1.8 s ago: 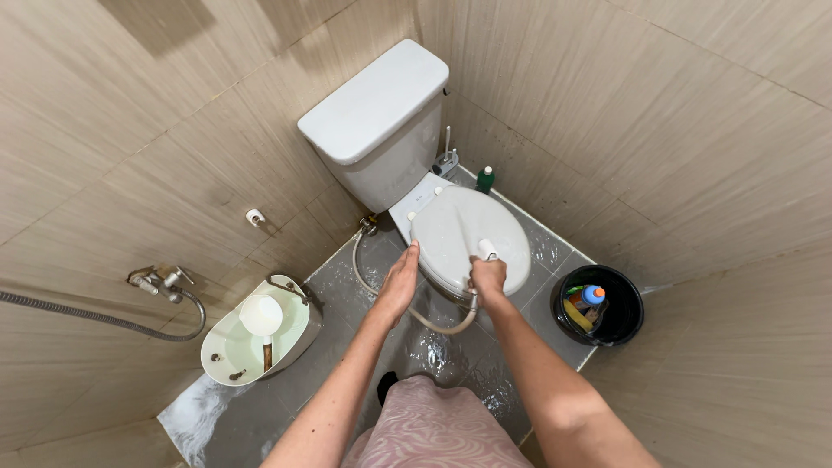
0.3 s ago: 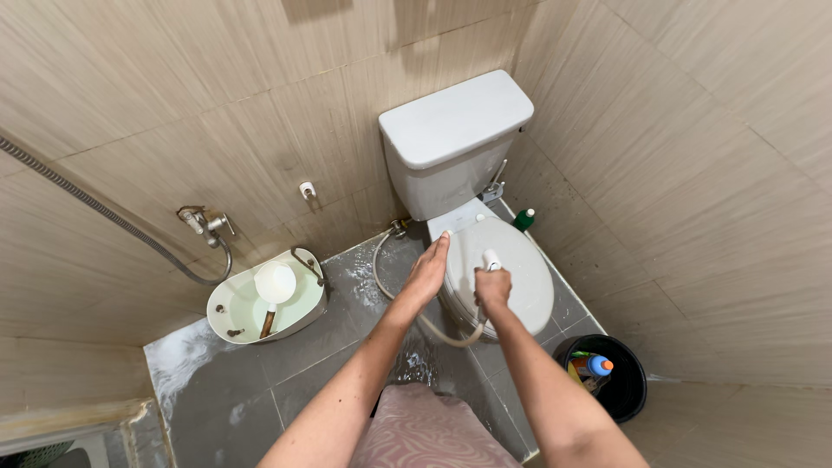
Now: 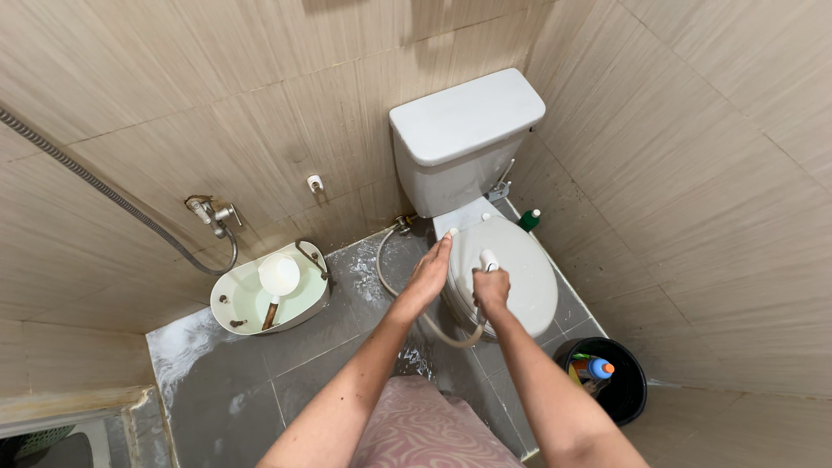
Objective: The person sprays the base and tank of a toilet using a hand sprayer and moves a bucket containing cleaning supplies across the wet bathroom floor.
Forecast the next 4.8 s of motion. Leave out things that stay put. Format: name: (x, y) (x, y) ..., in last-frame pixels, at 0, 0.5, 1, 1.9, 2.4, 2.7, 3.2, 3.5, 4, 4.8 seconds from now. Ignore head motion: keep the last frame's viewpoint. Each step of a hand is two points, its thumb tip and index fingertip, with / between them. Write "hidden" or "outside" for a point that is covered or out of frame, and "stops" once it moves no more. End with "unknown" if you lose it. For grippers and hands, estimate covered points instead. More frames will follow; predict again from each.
white hand sprayer with hose: (489, 263) (466, 286) (432, 283) (433, 283) (454, 263) (469, 247) (463, 259) (466, 274) (466, 262) (499, 302)
left hand: (447, 237)/(447, 236) (419, 240)/(421, 239) (374, 246)/(378, 245) (328, 263)/(336, 259) (344, 258)/(351, 256) (357, 244)/(362, 242) (382, 238)/(385, 236) (390, 238)/(393, 235) (400, 224)/(405, 218) (423, 233)/(423, 231)
right hand: (475, 270)/(480, 276) (456, 294)/(463, 295) (423, 294)/(433, 292) (426, 296)/(433, 299) (442, 273)/(448, 278) (455, 257)/(460, 264) (450, 269)/(457, 276) (452, 283)/(459, 287) (454, 270)/(459, 277) (484, 306)/(484, 315)

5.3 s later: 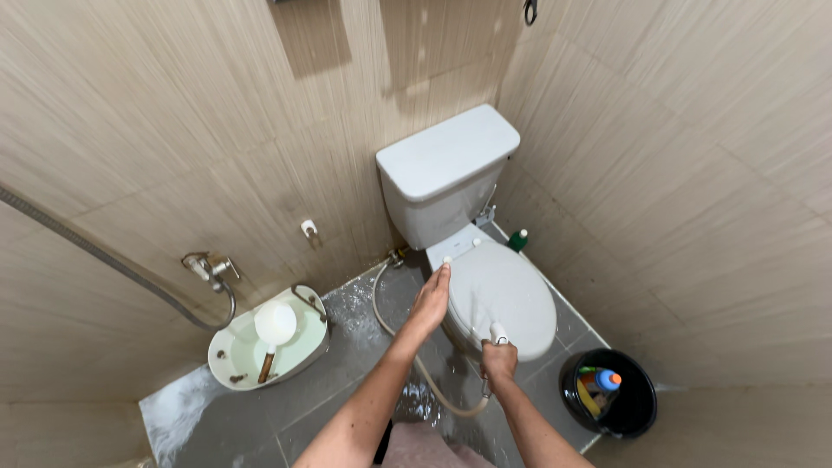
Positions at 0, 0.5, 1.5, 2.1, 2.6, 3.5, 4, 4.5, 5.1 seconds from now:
white hand sprayer with hose: (499, 335) (486, 366) (540, 422) (581, 432) (605, 378) (527, 294) (519, 287) (512, 296) (499, 322)
left hand: (445, 267)/(443, 266) (440, 277)/(439, 276) (478, 303)/(470, 301) (488, 304)/(478, 302) (482, 294)/(474, 292) (452, 284)/(447, 283) (442, 284)/(440, 281) (441, 284)/(437, 283) (433, 285)/(429, 282)
right hand: (484, 342)/(488, 348) (470, 372)/(471, 379) (524, 415)/(522, 416) (562, 420)/(564, 421) (585, 370)/(587, 369) (511, 301)/(507, 301) (502, 294)/(503, 299) (494, 303)/(497, 309) (483, 329)/(485, 336)

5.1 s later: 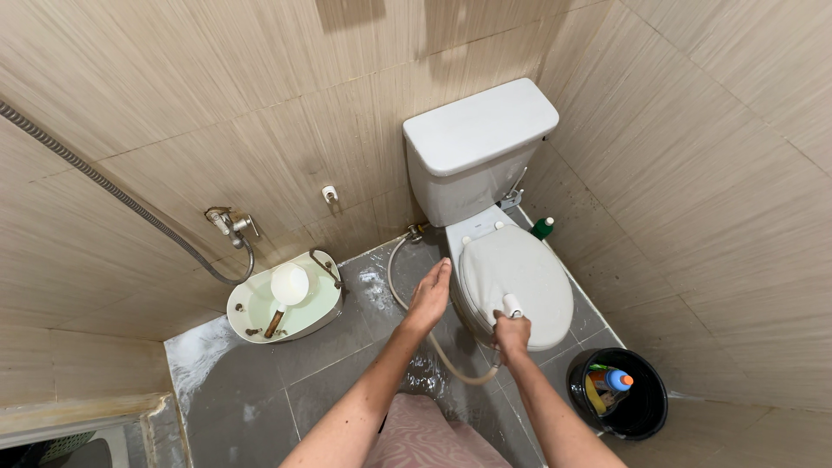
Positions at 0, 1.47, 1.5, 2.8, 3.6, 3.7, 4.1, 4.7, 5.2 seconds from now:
white hand sprayer with hose: (512, 307) (427, 296) (425, 297) (308, 276) (312, 256) (315, 254) (323, 249) (333, 213) (334, 180)
left hand: (447, 262)/(444, 259) (358, 296)/(359, 293) (354, 297)/(355, 295) (188, 311)/(203, 303) (185, 291)/(190, 282) (214, 288)/(214, 278) (291, 281)/(277, 262) (334, 247)/(318, 234) (321, 221)/(302, 208)
right hand: (494, 312)/(496, 319) (413, 309)/(417, 306) (410, 310)/(415, 307) (296, 290)/(307, 282) (299, 267)/(314, 264) (300, 265)/(315, 261) (310, 265)/(315, 255) (319, 224)/(322, 219) (322, 191)/(327, 189)

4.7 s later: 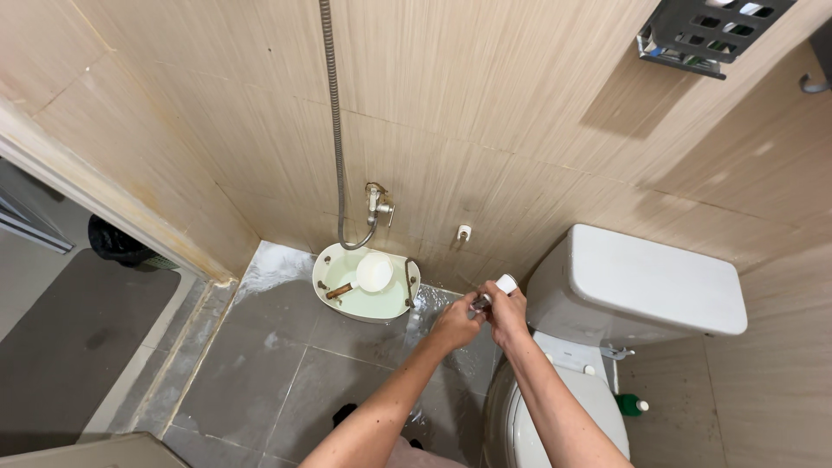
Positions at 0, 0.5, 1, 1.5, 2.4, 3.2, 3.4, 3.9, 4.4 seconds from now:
white hand sprayer with hose: (503, 287) (518, 256) (505, 236) (490, 228) (475, 232) stops
left hand: (484, 316)/(476, 292) (484, 282)/(475, 258) (467, 256)/(460, 232) (455, 248)/(453, 223) (468, 261)/(465, 239) (574, 404)/(579, 373) (605, 457)/(609, 423) outside outside
right hand: (485, 286)/(489, 284) (502, 257)/(505, 257) (491, 235)/(495, 232) (478, 228)/(483, 224) (474, 241)/(490, 247) (585, 400)/(583, 404) (615, 456)/(611, 458) outside outside

